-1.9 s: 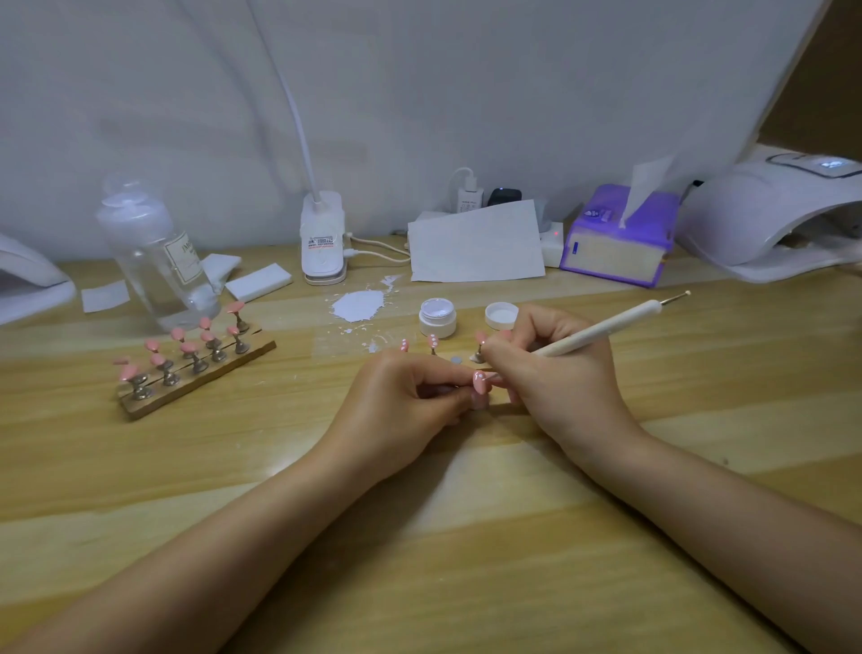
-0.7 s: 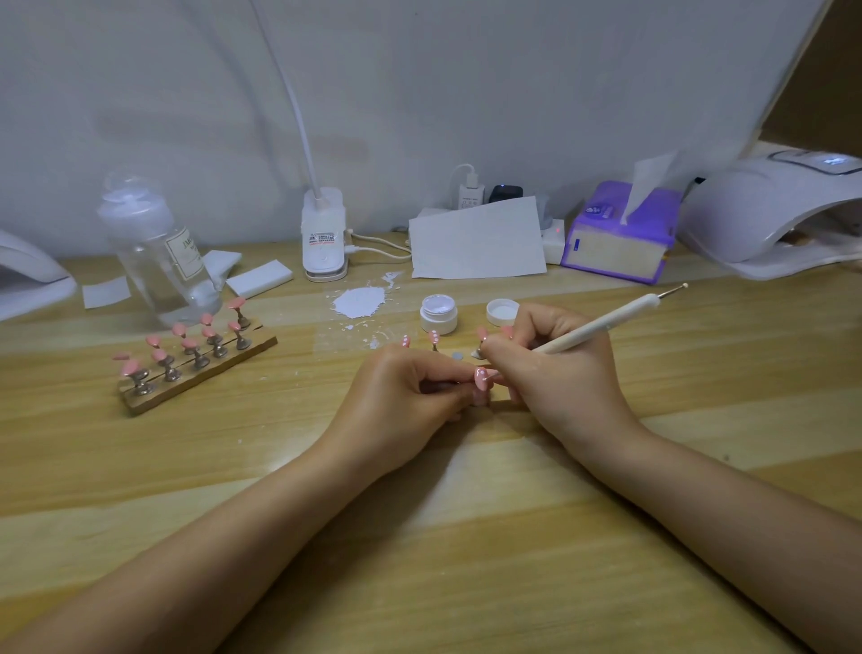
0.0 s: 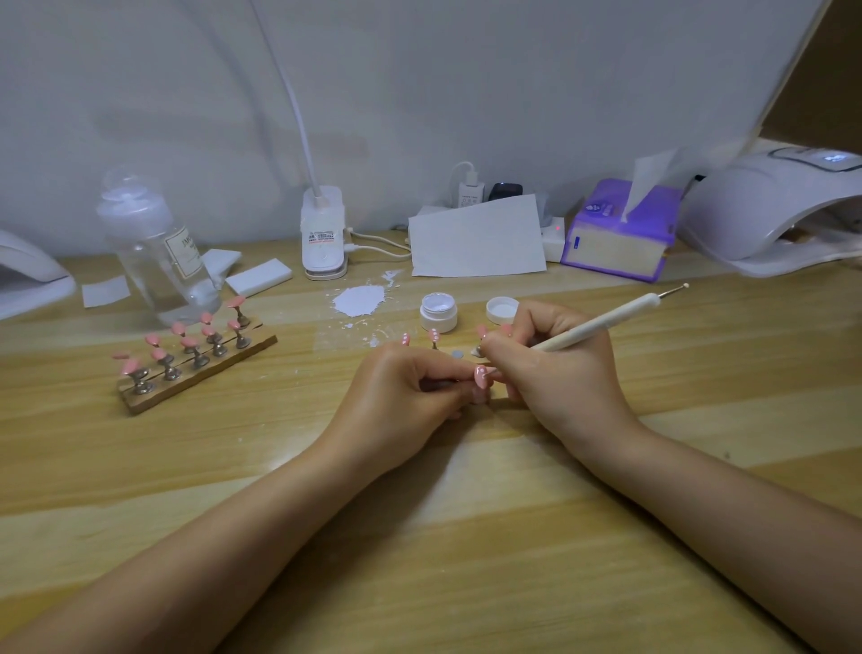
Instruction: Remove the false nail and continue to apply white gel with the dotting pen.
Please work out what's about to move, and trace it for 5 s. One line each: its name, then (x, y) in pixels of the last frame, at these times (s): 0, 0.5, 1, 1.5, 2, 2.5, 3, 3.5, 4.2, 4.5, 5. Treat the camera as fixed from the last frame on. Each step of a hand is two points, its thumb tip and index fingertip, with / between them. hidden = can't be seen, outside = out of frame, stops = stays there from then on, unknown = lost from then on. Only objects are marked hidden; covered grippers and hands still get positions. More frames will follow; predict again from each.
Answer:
white dotting pen: (589, 328) (589, 328) (588, 328) (589, 327) (625, 335) (602, 346) (591, 337) (591, 337) (590, 338) (591, 338) (641, 277)
right hand: (478, 335)/(521, 357) (479, 336)/(522, 357) (479, 335)/(522, 356) (479, 336)/(522, 357) (494, 284)/(532, 331) (481, 337)/(524, 349) (477, 342)/(529, 353) (475, 344)/(528, 352) (482, 350)/(528, 357) (482, 346)/(530, 354) (507, 260)/(554, 280)

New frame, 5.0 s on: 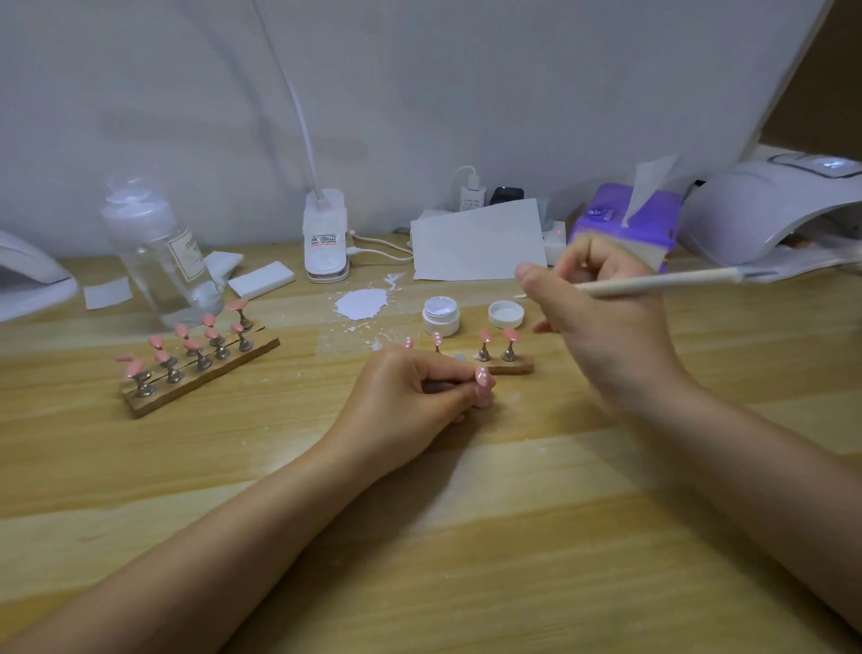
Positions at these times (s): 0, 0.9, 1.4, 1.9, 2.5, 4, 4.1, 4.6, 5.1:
white dotting pen: (644, 283) (504, 216) (603, 341) (591, 336) (592, 336) (591, 336) (591, 335) (612, 336) (647, 332)
pink false nail on metal stand: (482, 378) (481, 377) (481, 378) (483, 378) (482, 379) (483, 379) (483, 378) (484, 380) (448, 292)
left hand: (490, 381)/(504, 385) (488, 384)/(502, 388) (488, 389)/(508, 381) (486, 388)/(511, 379) (488, 389)/(511, 380) (486, 389)/(509, 375) (487, 388)/(510, 376) (486, 387)/(498, 388) (461, 302)/(465, 278)
right hand: (510, 265)/(558, 285) (426, 226)/(462, 253) (476, 321)/(517, 366) (482, 343)/(519, 365) (479, 339)/(521, 368) (484, 343)/(520, 365) (483, 344)/(522, 369) (499, 315)/(537, 358) (543, 281)/(563, 332)

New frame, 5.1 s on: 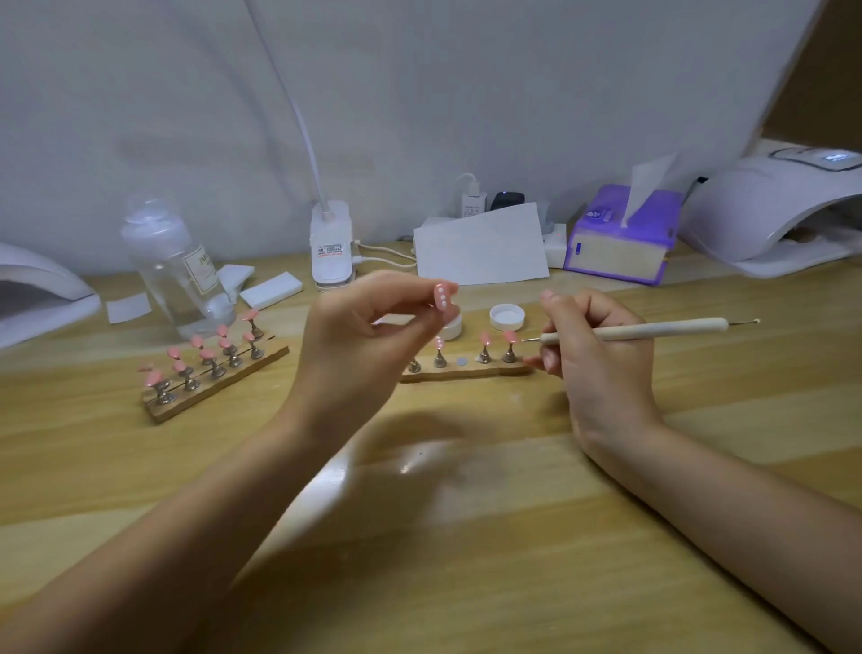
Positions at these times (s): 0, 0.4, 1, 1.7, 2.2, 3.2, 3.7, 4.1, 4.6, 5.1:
white dotting pen: (638, 330) (641, 329) (638, 328) (629, 321) (637, 322) (596, 334) stops
pink false nail on metal stand: (442, 298) (469, 333) (464, 345) stops
pink false nail on metal stand: (485, 345) (485, 345) (485, 345) (491, 349) (500, 339) (493, 386) stops
left hand: (457, 307)/(460, 284) (476, 334)/(474, 337) (482, 360)/(474, 337) (498, 347)/(491, 346) (492, 334)/(499, 339) (490, 395)/(515, 386) (490, 396)/(511, 392) stops
right hand: (538, 284)/(557, 333) (540, 286)/(553, 332) (540, 293)/(558, 337) (556, 275)/(543, 337) (564, 271)/(554, 336) (489, 344)/(533, 363) stops

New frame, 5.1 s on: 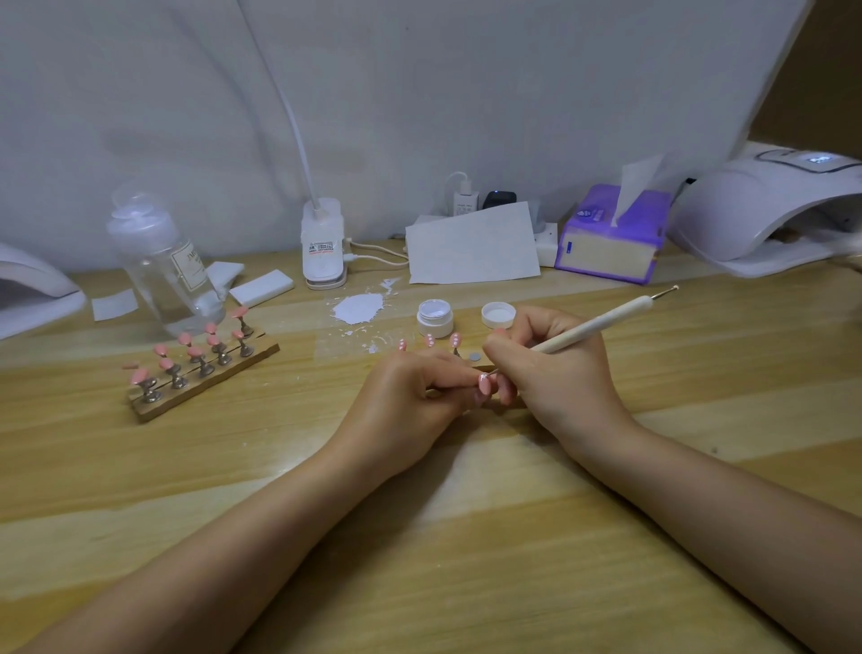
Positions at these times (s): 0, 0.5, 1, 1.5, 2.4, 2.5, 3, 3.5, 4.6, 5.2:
white dotting pen: (583, 332) (583, 331) (584, 331) (582, 331) (582, 329) (582, 330) (582, 329) (604, 277) (457, 252) (595, 337)
right hand: (482, 343)/(524, 361) (481, 340)/(521, 358) (483, 343)/(523, 360) (481, 343)/(521, 360) (478, 340)/(520, 361) (477, 341)/(521, 360) (480, 341)/(522, 362) (475, 250)/(523, 290) (404, 278)/(442, 284) (476, 315)/(525, 353)

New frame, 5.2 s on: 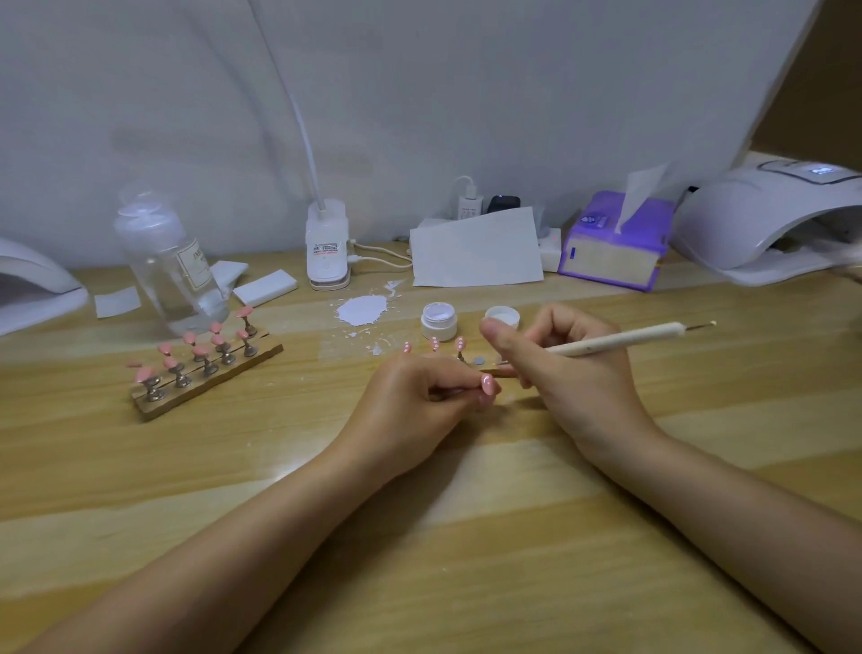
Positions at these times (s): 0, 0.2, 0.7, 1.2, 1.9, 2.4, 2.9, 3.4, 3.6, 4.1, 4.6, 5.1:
right hand: (483, 320)/(531, 358) (490, 340)/(536, 367) stops

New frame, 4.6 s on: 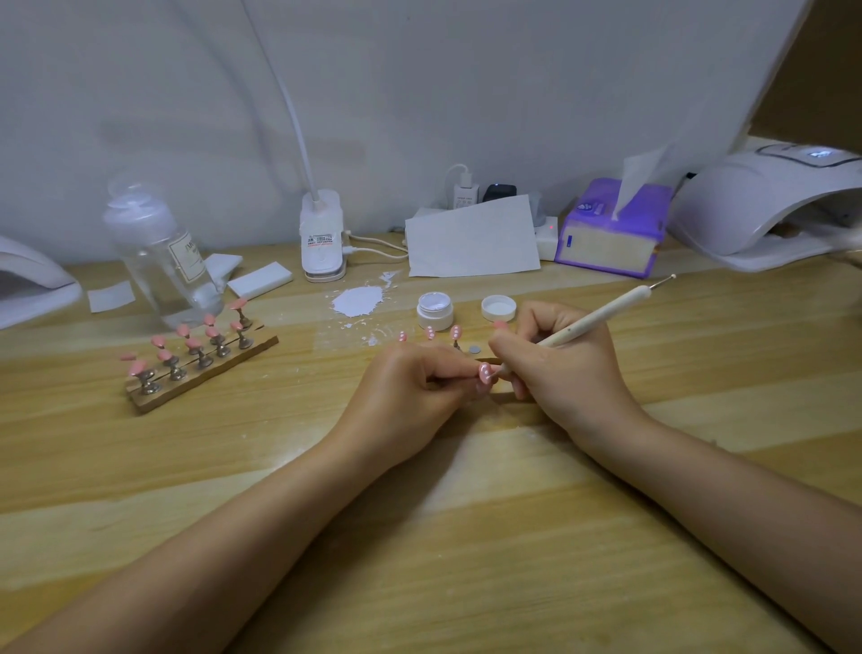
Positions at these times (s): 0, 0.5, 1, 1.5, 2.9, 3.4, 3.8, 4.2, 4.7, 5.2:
left hand: (484, 379)/(500, 364) (484, 380)/(500, 368) (486, 381)/(502, 366) (488, 381)/(502, 369) (485, 380)/(503, 383) (482, 380)/(510, 375) (482, 383)/(502, 382) stops

